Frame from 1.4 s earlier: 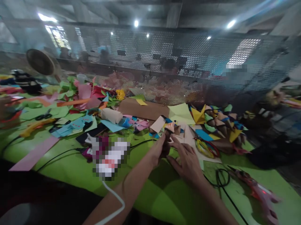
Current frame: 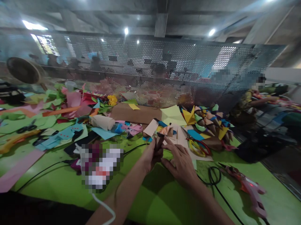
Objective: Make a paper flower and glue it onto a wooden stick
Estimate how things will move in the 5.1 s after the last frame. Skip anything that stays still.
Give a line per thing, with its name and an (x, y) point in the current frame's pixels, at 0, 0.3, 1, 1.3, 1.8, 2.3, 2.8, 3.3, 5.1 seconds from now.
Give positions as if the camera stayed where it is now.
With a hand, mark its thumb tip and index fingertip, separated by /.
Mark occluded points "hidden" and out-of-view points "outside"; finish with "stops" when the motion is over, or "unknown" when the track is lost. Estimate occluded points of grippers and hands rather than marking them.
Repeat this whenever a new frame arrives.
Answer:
left hand: (156, 135)/(161, 147) (155, 135)/(161, 147) (157, 135)/(161, 148) (158, 136)/(162, 148) (161, 136)/(164, 144) (162, 137)/(164, 142) (164, 139)/(161, 143) (165, 142)/(163, 144) unknown

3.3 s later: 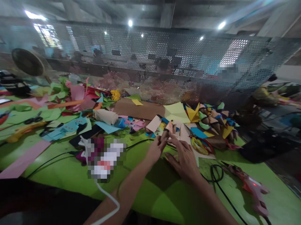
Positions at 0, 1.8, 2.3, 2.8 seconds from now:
small peach folded paper piece: (170, 128) (175, 131) stops

